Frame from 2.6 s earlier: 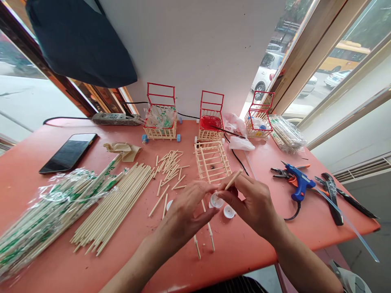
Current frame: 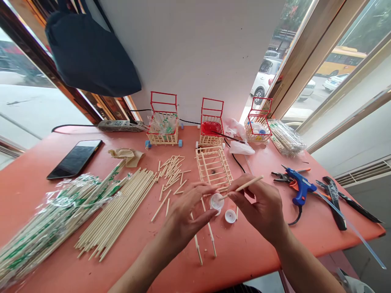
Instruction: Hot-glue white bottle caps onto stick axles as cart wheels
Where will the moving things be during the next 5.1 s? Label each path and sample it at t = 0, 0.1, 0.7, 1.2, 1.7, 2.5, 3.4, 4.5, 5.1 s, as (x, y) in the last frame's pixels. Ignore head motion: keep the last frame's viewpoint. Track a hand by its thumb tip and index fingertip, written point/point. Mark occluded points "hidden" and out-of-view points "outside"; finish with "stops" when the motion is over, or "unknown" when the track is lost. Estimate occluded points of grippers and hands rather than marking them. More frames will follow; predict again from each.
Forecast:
wooden axle stick: (240, 188) (241, 188) (242, 190) (241, 191) (241, 193) (242, 194) (241, 191) (247, 181) (247, 184)
left hand: (214, 207)/(218, 191) (215, 207)/(217, 192) (216, 208)/(217, 194) (217, 207)/(216, 194) (216, 207)/(215, 194) (217, 206)/(214, 193) (216, 204)/(211, 190) (222, 199)/(219, 189) (222, 204)/(223, 193)
right hand: (227, 190)/(231, 196) (229, 189)/(232, 196) (229, 192)/(231, 197) (230, 192)/(228, 196) (230, 194)/(228, 199) (232, 195)/(228, 200) (232, 195)/(228, 195) (243, 181)/(240, 185) (240, 184)/(240, 189)

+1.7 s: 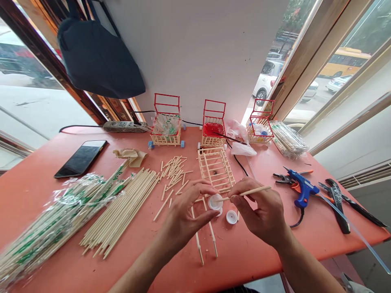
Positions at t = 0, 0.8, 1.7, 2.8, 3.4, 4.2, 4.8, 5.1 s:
white bottle cap with green logo: (216, 203) (215, 201) (213, 199) (221, 196) (222, 202) stops
wooden axle stick: (243, 194) (244, 195) (243, 192) (249, 183) (249, 185) (246, 189) (248, 191) (248, 192)
left hand: (217, 207)/(217, 195) (219, 207)/(216, 194) (218, 205)/(213, 191) (224, 200)/(221, 190) (224, 205)/(225, 194) (222, 206)/(221, 190) (222, 208)/(215, 187) (223, 207)/(215, 186)
right hand: (232, 194)/(230, 199) (233, 196)/(230, 200) (234, 196)/(230, 195) (244, 182)/(242, 186) (242, 185)/(241, 190) (243, 187)/(245, 195) (246, 188)/(246, 196) (247, 189)/(246, 197)

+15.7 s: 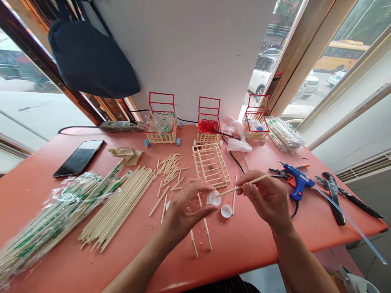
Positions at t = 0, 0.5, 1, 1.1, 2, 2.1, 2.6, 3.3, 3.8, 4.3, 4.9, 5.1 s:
white bottle cap with green logo: (214, 199) (214, 197) (213, 196) (214, 196) (222, 186) (221, 186) (215, 187) (223, 179) (218, 182) (217, 182) (220, 180) (221, 179)
wooden axle stick: (242, 186) (241, 185) (242, 186) (243, 185) (258, 182) (256, 183) (247, 179) (244, 173) (241, 176) stops
left hand: (217, 205)/(214, 191) (217, 203)/(215, 190) (215, 202)/(212, 189) (217, 201)/(213, 190) (229, 192)/(222, 180) (225, 194)/(219, 180) (221, 194)/(219, 180) (224, 196)/(214, 168) (218, 188)/(219, 174) (216, 187)/(213, 178) (223, 193)/(212, 167) (222, 192)/(213, 167)
right hand: (242, 183)/(237, 187) (240, 182)/(236, 186) (242, 181)/(237, 190) (243, 181)/(238, 190) (257, 176)/(246, 183) (254, 178)/(244, 183) (247, 170)/(239, 181) (248, 163)/(242, 172) (243, 165)/(239, 174) (241, 166)/(238, 174) (242, 166)/(240, 173) (243, 166)/(241, 172)

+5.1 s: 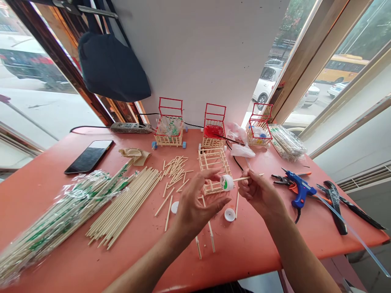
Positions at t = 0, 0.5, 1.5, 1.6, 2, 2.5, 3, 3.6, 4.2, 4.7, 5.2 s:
white bottle cap with green logo: (227, 182) (224, 184) (239, 173) (237, 173) (238, 171) (260, 160) (252, 164) (240, 169) (224, 187) (218, 189) (216, 189)
wooden axle stick: (245, 178) (243, 179) (253, 173) (252, 173) (252, 172) (272, 165) (265, 166) (254, 171) (240, 187) (232, 189) (232, 190)
left hand: (228, 195)/(220, 171) (224, 191)/(223, 179) (229, 190)/(226, 177) (234, 192)/(230, 183) (230, 192)/(230, 190) (210, 199)/(217, 202) (211, 202)/(212, 209) (234, 190)/(223, 167) (233, 200)/(222, 169) (224, 195)/(220, 175) (219, 195)/(219, 184)
right hand: (248, 171)/(246, 177) (246, 172)/(243, 178) (258, 167)/(258, 171) (257, 167)/(257, 171) (256, 166)/(256, 170) (275, 161)/(280, 169) (267, 162)/(272, 170) (257, 166)/(259, 171) (244, 181)/(243, 185) (235, 183)/(235, 189) (236, 185)/(236, 191)

